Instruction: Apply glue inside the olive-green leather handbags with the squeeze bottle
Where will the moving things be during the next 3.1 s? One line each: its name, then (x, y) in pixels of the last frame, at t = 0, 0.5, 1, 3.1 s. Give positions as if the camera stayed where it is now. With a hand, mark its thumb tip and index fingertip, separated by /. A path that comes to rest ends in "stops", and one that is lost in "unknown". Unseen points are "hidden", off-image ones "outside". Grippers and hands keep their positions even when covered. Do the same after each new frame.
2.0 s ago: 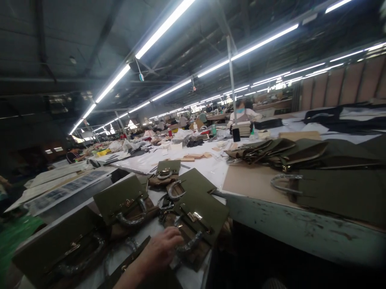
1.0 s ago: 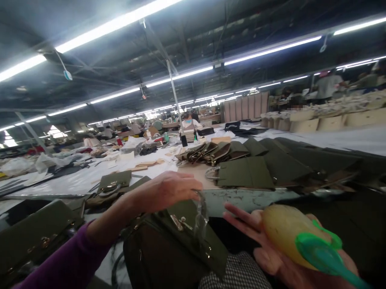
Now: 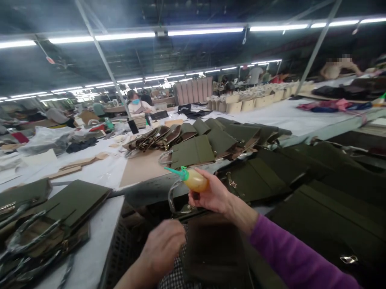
olive-green leather handbag: (211, 239) (212, 228) (218, 232) (181, 249)
yellow glue squeeze bottle with green nozzle: (195, 181) (200, 179) (213, 174) (256, 236)
right hand: (194, 170)/(189, 180) (200, 170)/(193, 179) (213, 165)/(206, 173) (252, 215)/(236, 232)

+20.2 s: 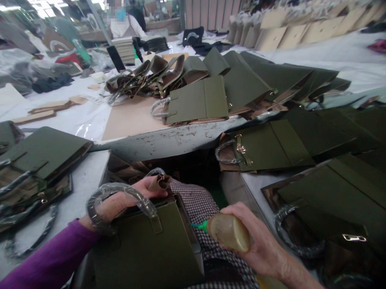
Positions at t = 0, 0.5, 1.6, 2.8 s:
yellow glue squeeze bottle with green nozzle: (227, 231) (230, 236) (233, 233) (231, 240)
right hand: (221, 239)/(222, 214) (225, 245)/(224, 219) (225, 241)/(228, 216) (226, 251)/(226, 224)

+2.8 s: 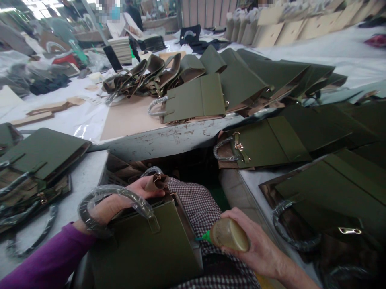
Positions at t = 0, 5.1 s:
yellow glue squeeze bottle with green nozzle: (227, 234) (228, 222)
right hand: (223, 245)/(222, 219) (227, 212)/(224, 216)

